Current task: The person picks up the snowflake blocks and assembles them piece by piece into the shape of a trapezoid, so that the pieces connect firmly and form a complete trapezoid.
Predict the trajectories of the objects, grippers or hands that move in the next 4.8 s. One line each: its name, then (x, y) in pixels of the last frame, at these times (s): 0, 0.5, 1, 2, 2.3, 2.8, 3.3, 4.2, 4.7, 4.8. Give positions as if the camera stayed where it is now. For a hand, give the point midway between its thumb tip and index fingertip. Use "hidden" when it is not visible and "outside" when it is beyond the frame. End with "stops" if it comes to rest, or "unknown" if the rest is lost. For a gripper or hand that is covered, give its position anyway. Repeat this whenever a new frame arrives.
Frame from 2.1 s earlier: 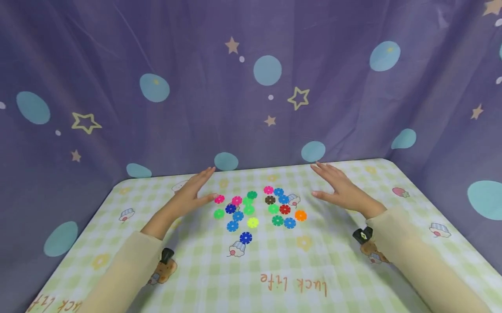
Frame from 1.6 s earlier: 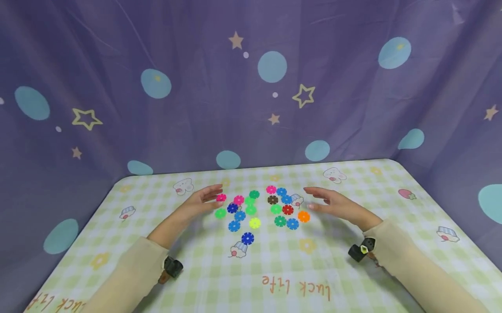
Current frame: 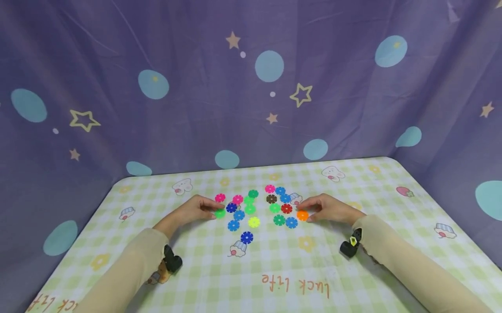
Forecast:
orange snowflake block: (303, 216) (303, 216) (305, 216) (306, 215) (305, 213) (305, 208) (299, 193) (281, 187) (276, 187) (276, 187)
light green snowflake block: (220, 213) (220, 213) (220, 215) (218, 213) (218, 213) (218, 213) (221, 201) (255, 190) (263, 190) (263, 191)
left hand: (215, 212) (216, 213) (216, 213) (216, 214) (217, 214) (215, 215) (218, 201) (252, 190) (261, 189) (261, 190)
right hand: (295, 214) (296, 216) (296, 216) (298, 217) (297, 216) (298, 209) (292, 193) (274, 188) (270, 188) (270, 188)

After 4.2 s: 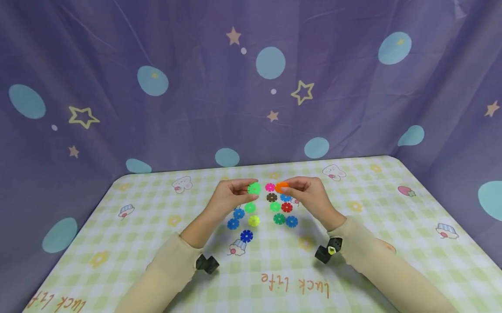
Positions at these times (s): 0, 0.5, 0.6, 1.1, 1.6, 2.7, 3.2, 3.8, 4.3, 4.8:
light green snowflake block: (255, 189) (263, 189) (263, 190) (263, 191) (264, 192) (264, 194) (268, 196) stops
left hand: (252, 189) (261, 188) (261, 189) (261, 190) (263, 191) (260, 193) (231, 199) (225, 205) stops
right hand: (275, 187) (271, 187) (270, 187) (270, 187) (270, 189) (268, 194) (271, 197) stops

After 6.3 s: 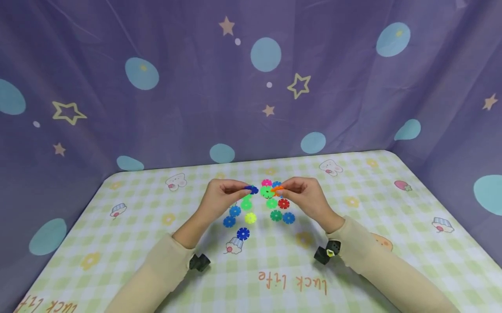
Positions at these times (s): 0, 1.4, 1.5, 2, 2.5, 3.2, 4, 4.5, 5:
orange snowflake block: (277, 189) (277, 188) (277, 188) (278, 189) (279, 190) (283, 195) (286, 195) (289, 195) (293, 197)
light green snowflake block: (267, 192) (266, 192) (266, 192) (267, 193) (268, 191) (270, 194) (273, 195) (276, 195) (283, 195)
dark blue snowflake block: (252, 190) (254, 189) (254, 190) (255, 191) (258, 190) (260, 192) (265, 193) (266, 194) (271, 194)
left hand: (245, 190) (246, 190) (246, 190) (247, 191) (250, 190) (253, 193) (258, 197) (259, 195) (231, 195)

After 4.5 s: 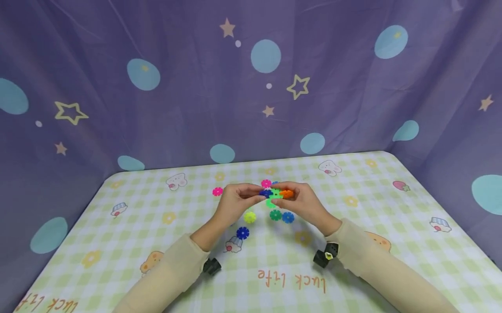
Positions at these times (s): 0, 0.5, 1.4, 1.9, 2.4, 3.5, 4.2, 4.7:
light blue snowflake block: (229, 221) (229, 221) (229, 221) (228, 221) (227, 221) (240, 202) (258, 196) (262, 197)
left hand: (258, 194) (231, 195) (225, 219) (224, 221) (224, 221) (235, 198) (254, 192) (256, 194)

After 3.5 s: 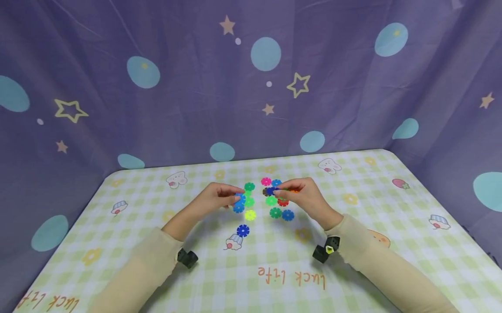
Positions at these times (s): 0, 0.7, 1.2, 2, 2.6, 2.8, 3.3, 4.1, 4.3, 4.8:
light blue snowflake block: (241, 200) (258, 194) (262, 196) (265, 199) (270, 194) (269, 193) stops
left hand: (236, 196) (254, 190) (257, 192) (255, 197) (230, 206) (233, 208) (233, 209) (231, 210) (231, 211) (231, 205)

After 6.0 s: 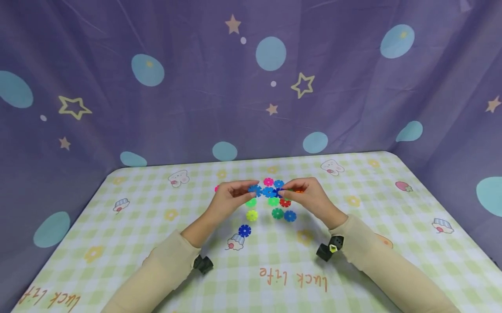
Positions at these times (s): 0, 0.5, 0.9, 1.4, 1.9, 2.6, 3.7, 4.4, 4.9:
orange snowflake block: (300, 190) (302, 188) (301, 189) (302, 191) hidden hidden hidden (302, 213) (300, 219)
dark blue snowflake block: (278, 191) (279, 189) (279, 190) (281, 193) (281, 193) (280, 192) (280, 197) (281, 202) (281, 206)

